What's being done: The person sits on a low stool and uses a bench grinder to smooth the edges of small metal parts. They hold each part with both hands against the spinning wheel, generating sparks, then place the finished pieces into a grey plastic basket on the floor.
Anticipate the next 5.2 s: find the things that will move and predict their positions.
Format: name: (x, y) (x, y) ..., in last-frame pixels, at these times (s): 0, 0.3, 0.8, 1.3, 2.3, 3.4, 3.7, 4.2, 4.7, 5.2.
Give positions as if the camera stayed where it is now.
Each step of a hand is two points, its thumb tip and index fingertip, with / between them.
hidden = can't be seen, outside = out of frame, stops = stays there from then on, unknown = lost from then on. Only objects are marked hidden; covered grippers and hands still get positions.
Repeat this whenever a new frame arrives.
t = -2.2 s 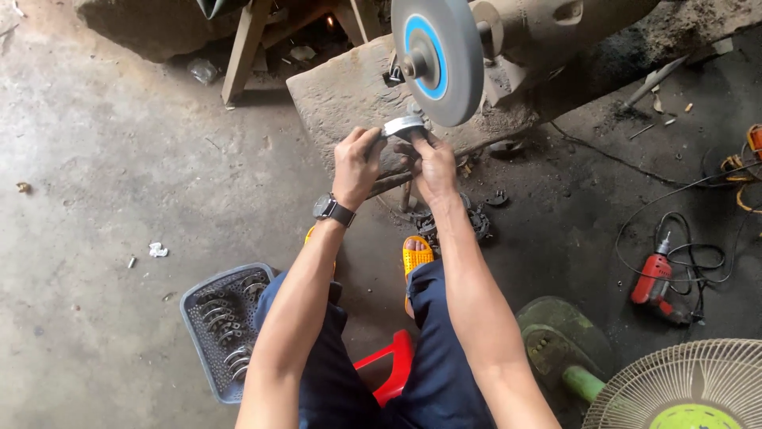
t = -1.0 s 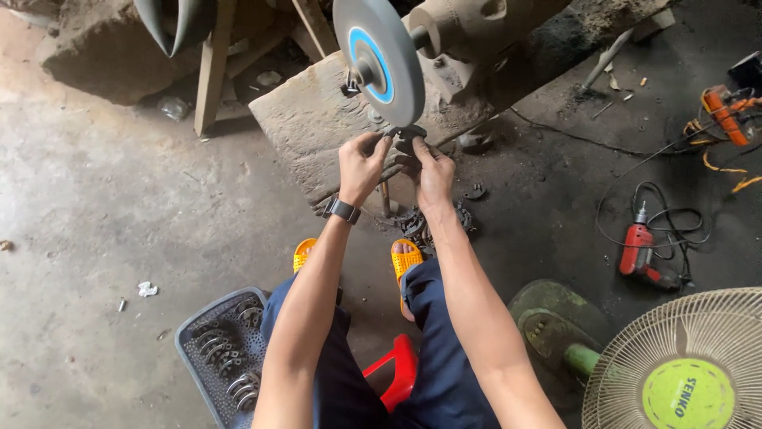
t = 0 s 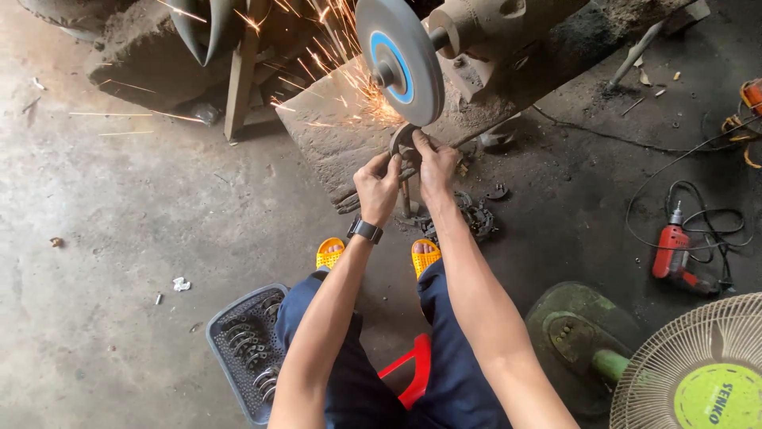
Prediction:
curved metal part: (401, 135) (394, 135) (416, 129) (403, 133) (428, 301) (393, 124) (392, 123) (393, 124) (378, 131) (391, 126)
left hand: (397, 157)/(399, 153) (383, 156)/(386, 155) (399, 134)/(403, 128) (386, 150)/(387, 145) (430, 329)/(433, 313) (382, 145)/(382, 155) (379, 145)/(380, 154) (382, 142)/(383, 147) (362, 148)/(366, 150) (379, 145)/(382, 148)
right hand: (415, 130)/(411, 135) (406, 135)/(403, 138) (427, 132)/(425, 129) (412, 135)/(412, 132) (433, 288)/(429, 289) (403, 127)/(400, 126) (400, 125)/(398, 124) (405, 126)/(403, 125) (384, 134)/(383, 132) (402, 129)/(402, 127)

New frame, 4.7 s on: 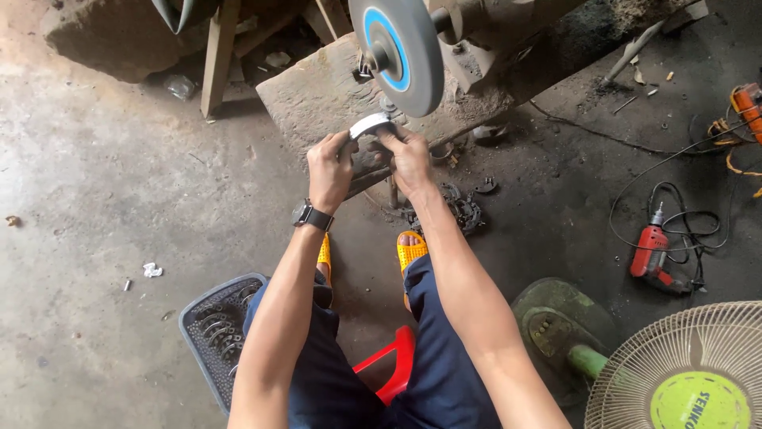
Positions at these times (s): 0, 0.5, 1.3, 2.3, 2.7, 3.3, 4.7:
curved metal part: (370, 123) (384, 117) (392, 116) (369, 306) (369, 330) (309, 346) hidden
left hand: (352, 141)/(356, 143) (370, 138)/(374, 141) (381, 129)/(382, 131) (378, 337)/(370, 326) (379, 369)/(372, 354) (326, 380)/(318, 373) (219, 341)/(217, 348)
right hand: (377, 126)/(375, 124) (397, 122)/(396, 119) (406, 119)/(403, 120) (371, 300)/(357, 289) (374, 318)/(362, 309) (373, 300)/(366, 298) (393, 224)/(393, 218)

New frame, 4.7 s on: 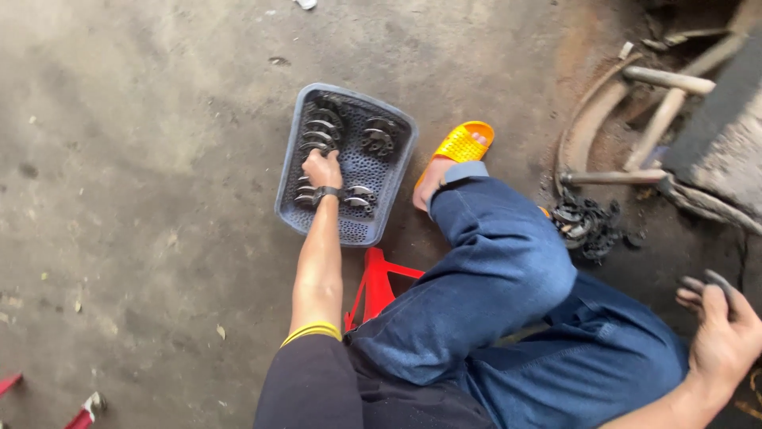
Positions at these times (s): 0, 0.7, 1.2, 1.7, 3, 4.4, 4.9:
curved metal part: hidden hidden hidden (624, 279) outside outside outside
left hand: (335, 151)/(326, 155) (418, 255)/(416, 255) unknown
right hand: (711, 287)/(708, 276) (651, 328)/(649, 327) (619, 297)/(610, 300) (619, 286)/(612, 292) outside outside outside

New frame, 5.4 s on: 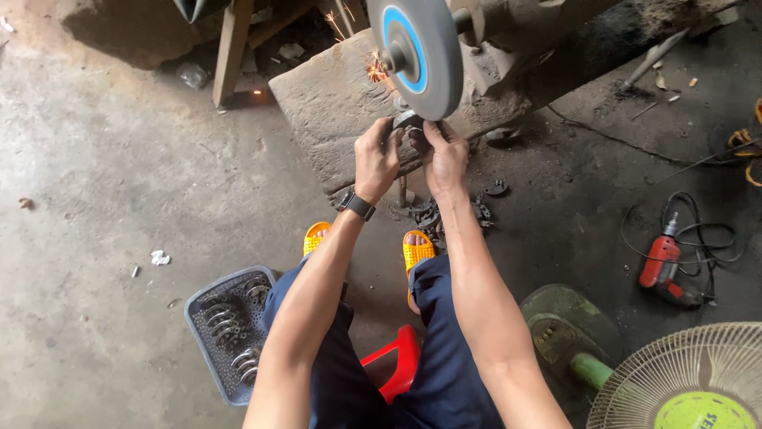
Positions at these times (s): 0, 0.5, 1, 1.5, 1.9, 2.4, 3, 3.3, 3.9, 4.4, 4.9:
curved metal part: (407, 119) (390, 118) (416, 120) (419, 119) (416, 118) (397, 120) (406, 118) (417, 121) (399, 125) (398, 120) (400, 118)
left hand: (402, 127)/(399, 124) (379, 131)/(376, 123) (410, 125)/(407, 122) (415, 120)/(412, 118) (412, 121)/(408, 122) (389, 135)/(388, 133) (399, 128)/(397, 127) (413, 125)/(410, 121) (388, 142)/(384, 131) (392, 139)/(391, 142) (395, 131)/(392, 123)
right hand: (428, 117)/(426, 115) (407, 121)/(405, 117) (438, 115)/(436, 112) (442, 116)/(441, 115) (438, 115)/(437, 114) (415, 117)/(413, 117) (424, 116)/(424, 114) (439, 114)/(437, 113) (409, 123)/(408, 121) (408, 118)/(408, 121) (415, 116)/(415, 117)

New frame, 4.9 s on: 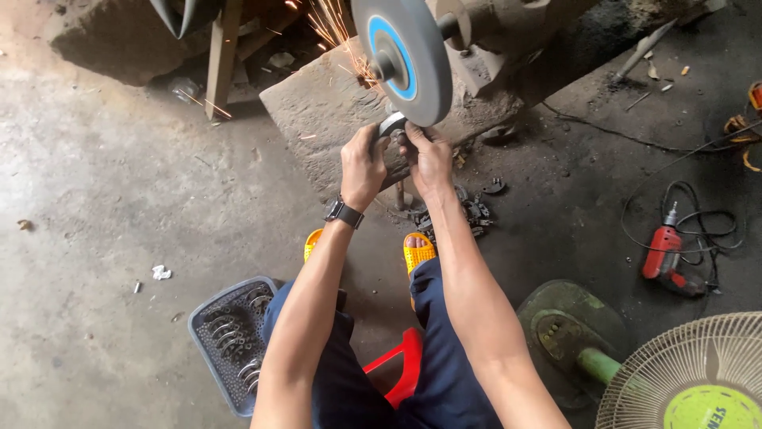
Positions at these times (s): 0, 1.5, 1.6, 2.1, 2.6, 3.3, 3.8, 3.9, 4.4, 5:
curved metal part: (392, 123) (397, 121) (403, 121) (377, 123) (403, 128) (388, 123) (374, 124) (372, 129) (388, 125) (389, 125)
left hand: (388, 136)/(384, 129) (394, 133)/(387, 129) (402, 129)/(395, 124) (370, 141)/(365, 137) (399, 146)/(398, 141) (377, 144)/(379, 140) (364, 146)/(363, 141) (361, 148)/(361, 141) (379, 145)/(380, 141) (376, 143)/(376, 139)
right hand: (408, 120)/(407, 121) (417, 120)/(415, 117) (425, 120)/(423, 118) (391, 122)/(391, 121) (418, 123)/(416, 122) (400, 121)/(397, 125) (384, 123)/(384, 124) (384, 126)/(383, 125) (403, 124)/(402, 127) (401, 125)/(399, 128)

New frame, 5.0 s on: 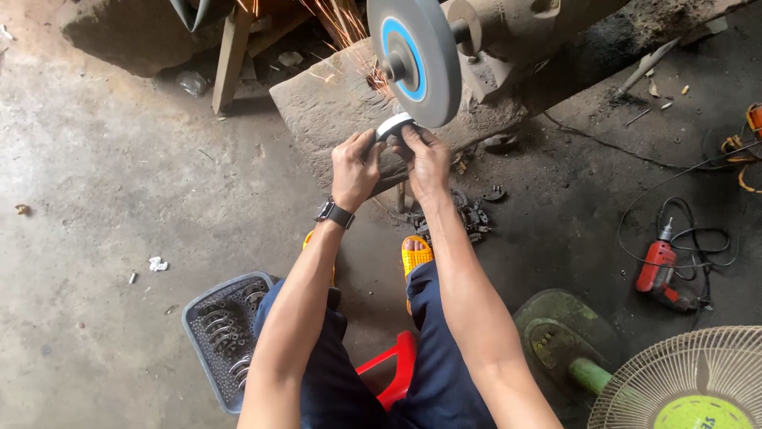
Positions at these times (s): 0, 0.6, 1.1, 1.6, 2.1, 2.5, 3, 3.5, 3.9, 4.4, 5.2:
curved metal part: (394, 124) (397, 124) (385, 126) (393, 122) (392, 122) (385, 126) (412, 127) (419, 127) (392, 129) (413, 127) (396, 128)
left hand: (381, 141)/(381, 137) (388, 137)/(386, 134) (374, 145)/(372, 138) (382, 140)/(382, 134) (382, 137)/(382, 130) (371, 142)/(367, 130) (409, 135)/(409, 139) (420, 126)/(416, 124) (385, 143)/(380, 141) (414, 130)/(409, 127) (392, 140)/(391, 146)
right hand: (406, 124)/(404, 128) (413, 123)/(412, 125) (397, 129)/(398, 127) (406, 121)/(405, 124) (407, 123)/(406, 124) (397, 127)/(397, 126) (433, 119)/(432, 117) (443, 116)/(441, 117) (408, 127)/(408, 124) (434, 119)/(436, 119) (414, 121)/(418, 118)

